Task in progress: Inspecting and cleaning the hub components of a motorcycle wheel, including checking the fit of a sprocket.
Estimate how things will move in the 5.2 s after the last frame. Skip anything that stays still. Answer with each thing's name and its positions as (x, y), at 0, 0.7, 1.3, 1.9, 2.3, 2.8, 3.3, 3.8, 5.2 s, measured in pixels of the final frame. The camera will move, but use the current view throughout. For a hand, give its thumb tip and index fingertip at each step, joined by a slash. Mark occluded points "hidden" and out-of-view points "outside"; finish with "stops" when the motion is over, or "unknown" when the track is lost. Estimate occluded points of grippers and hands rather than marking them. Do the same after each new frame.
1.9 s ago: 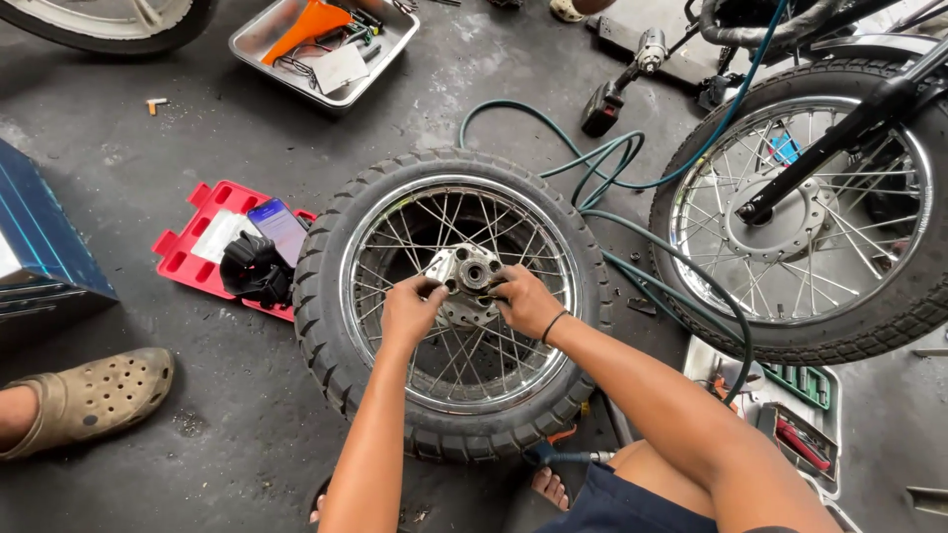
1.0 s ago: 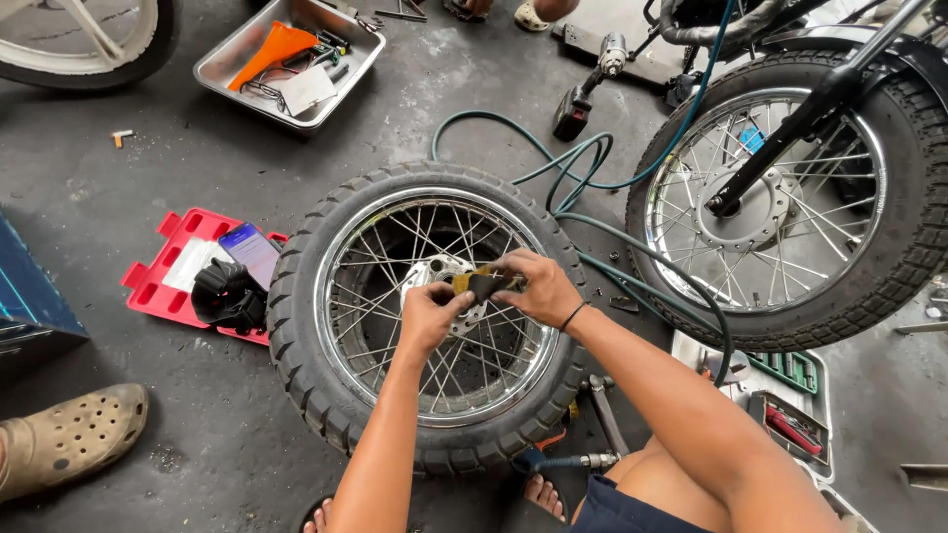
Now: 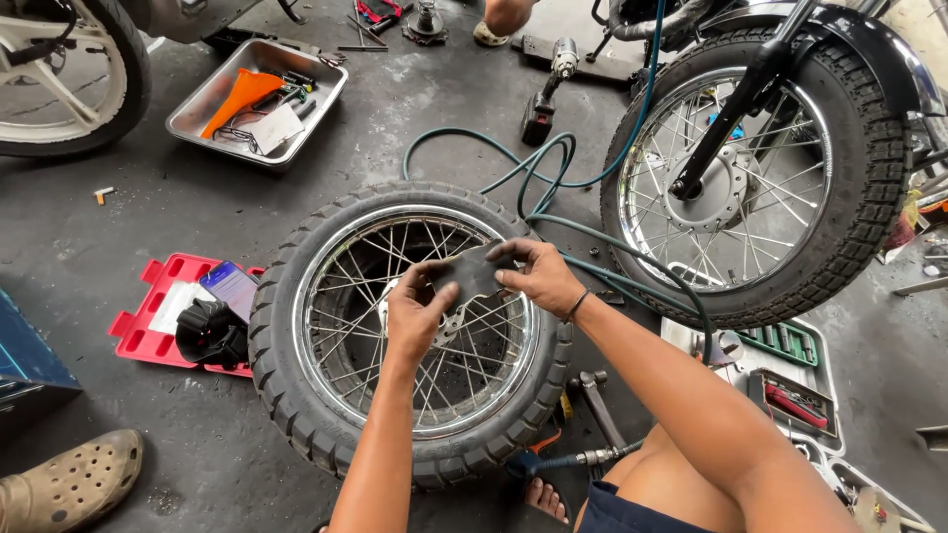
dark sandpaper with yellow backing: (472, 274) (474, 282) (477, 292) (486, 303) (486, 298) (483, 300) (480, 301) (476, 307) (466, 317)
left hand: (457, 289)/(446, 265) (454, 291)/(455, 279) (466, 302)/(468, 284) (470, 311)/(470, 299) (470, 301)/(475, 321) (466, 312)/(474, 324) (471, 317)/(471, 326) (469, 314)/(464, 332) (359, 324)/(358, 327)
right hand: (495, 273)/(491, 252) (496, 278)/(492, 269) (495, 295)/(484, 280) (489, 318)/(478, 300) (493, 301)/(486, 298) (491, 303)/(478, 301) (490, 309)/(479, 300) (485, 311)/(481, 301) (473, 315)/(483, 317)

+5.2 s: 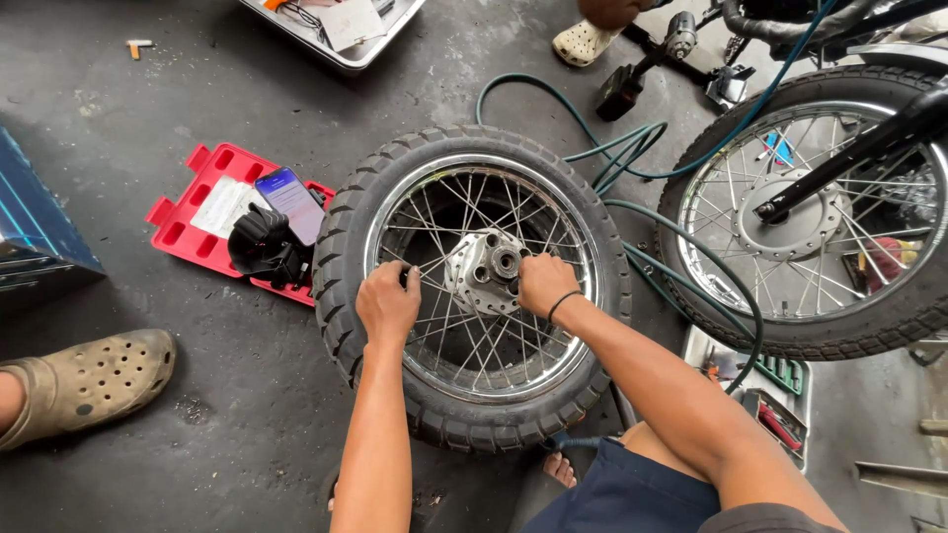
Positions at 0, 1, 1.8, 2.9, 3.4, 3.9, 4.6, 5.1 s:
dark sandpaper with yellow backing: (517, 284) (509, 284) (509, 263) (500, 274) (482, 279) (500, 266) (509, 284) (492, 291)
left hand: (413, 271)/(409, 274) (463, 287)/(458, 280) (496, 280)/(502, 260) (344, 281)/(327, 269) (335, 284)/(308, 270) (362, 287)/(309, 265) (368, 291)/(313, 267) (368, 291)/(317, 267)
right hand: (526, 284)/(533, 288) (520, 290)/(524, 292) (507, 300)/(506, 280) (483, 280)/(487, 281) (477, 296)/(487, 292) (489, 272)/(491, 277) (495, 298)/(509, 303) (493, 304)/(492, 290)

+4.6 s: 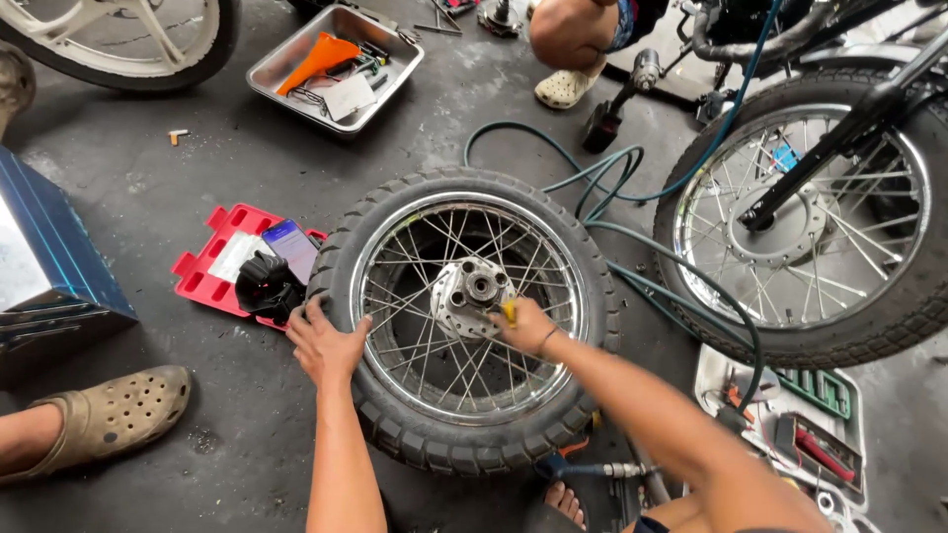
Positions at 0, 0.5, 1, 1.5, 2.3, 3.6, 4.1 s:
left hand: (369, 323)/(320, 302) (369, 323)/(323, 302) (370, 321)/(325, 303) (365, 317)/(324, 299) (357, 315)/(324, 297) (500, 337)/(484, 345) (501, 341)/(477, 338)
right hand: (491, 325)/(506, 329) (493, 333)/(491, 319) (487, 307)/(492, 314) (493, 306)/(495, 309) (526, 311)/(493, 312) (490, 303)/(490, 301) (493, 305)/(491, 301)

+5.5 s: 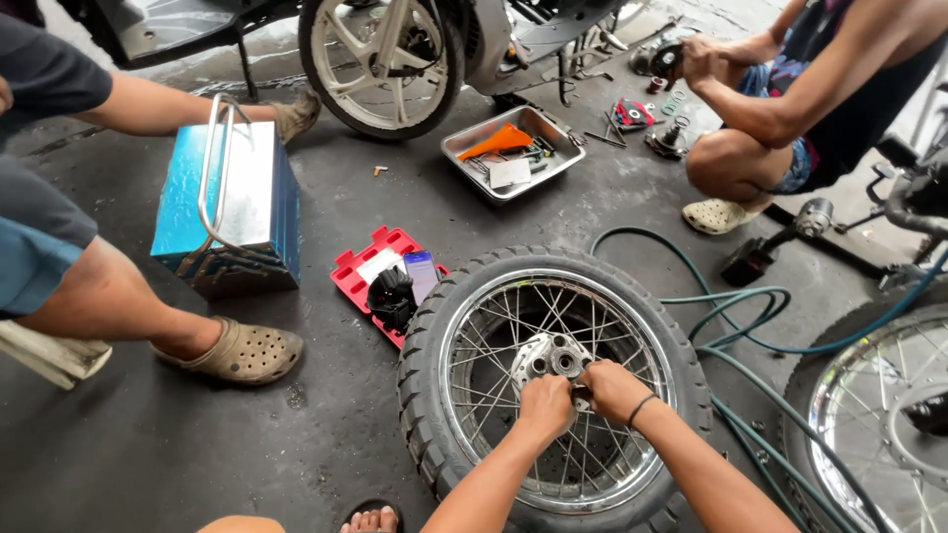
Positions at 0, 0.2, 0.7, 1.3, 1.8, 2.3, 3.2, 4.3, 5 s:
left hand: (565, 394)/(560, 401) (565, 403)/(561, 404) (572, 396)/(559, 404) (575, 388)/(563, 400) (569, 391)/(564, 396) (571, 392)/(562, 401) (583, 392)/(576, 398) (589, 396)/(573, 402) (583, 402)/(581, 386)

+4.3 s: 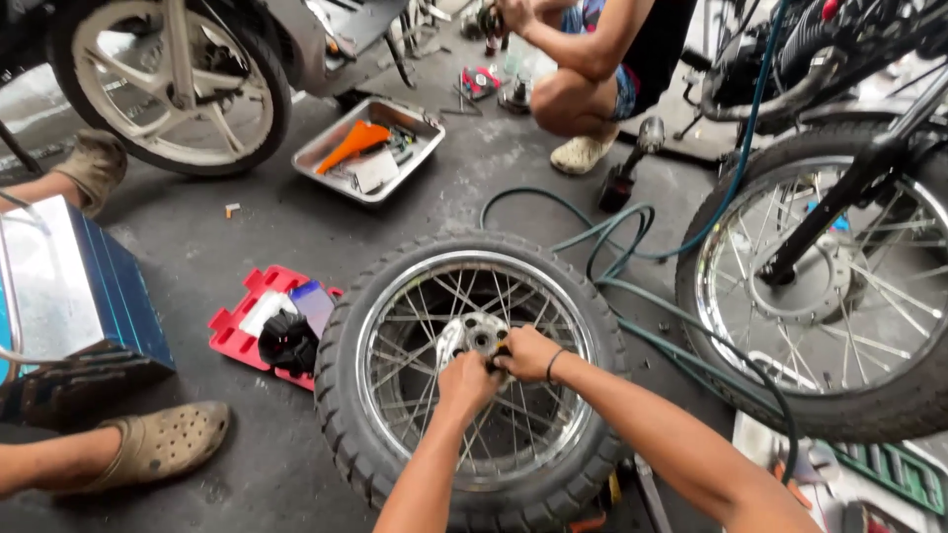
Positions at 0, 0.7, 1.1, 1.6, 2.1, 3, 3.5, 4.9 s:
dark sandpaper with yellow backing: (496, 357) (494, 360) (479, 362) (506, 353) (501, 361) (506, 363) (493, 357) (511, 331)
left hand: (497, 371)/(485, 382) (494, 378)/(489, 363) (473, 374)/(467, 352) (336, 373)/(311, 379) (341, 371)/(314, 379) (345, 371)/(310, 376) (347, 373)/(313, 381) (376, 359)/(360, 353)
right hand: (495, 362)/(507, 366) (492, 384)/(507, 383) (492, 377)/(507, 378) (488, 363)/(494, 368) (489, 364)/(492, 369) (494, 364)/(487, 373) (500, 381)/(505, 379) (511, 348)/(525, 352)

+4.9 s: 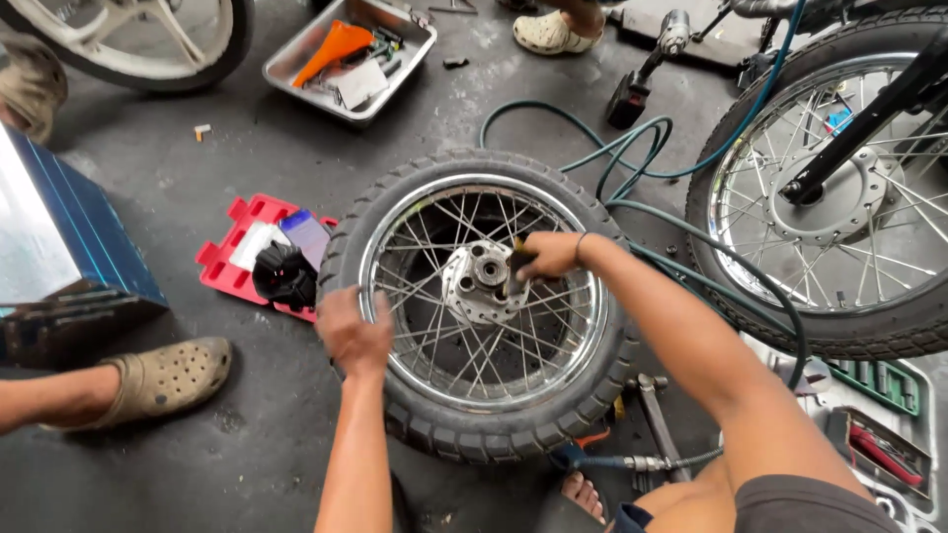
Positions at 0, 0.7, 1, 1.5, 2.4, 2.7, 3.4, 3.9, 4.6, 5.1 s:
dark sandpaper with yellow backing: (520, 261) (564, 270) (542, 273) (510, 283) (513, 298) stops
left hand: (379, 294)/(362, 289) (505, 313)/(488, 299) (506, 317)/(493, 298) (514, 326)/(503, 296) (551, 310)/(508, 301) (551, 314)/(505, 301) (557, 319)/(517, 301) (548, 317)/(508, 303) (539, 320)/(518, 307) (532, 319)/(514, 315)
right hand: (520, 279)/(534, 282) (555, 271)/(544, 263) (549, 279)/(540, 255) (514, 289)/(511, 283) (514, 296)/(518, 284) (506, 297)/(510, 290) (505, 290)/(512, 291) (507, 291)/(515, 289) (512, 290)/(520, 286) (514, 288)/(515, 287)

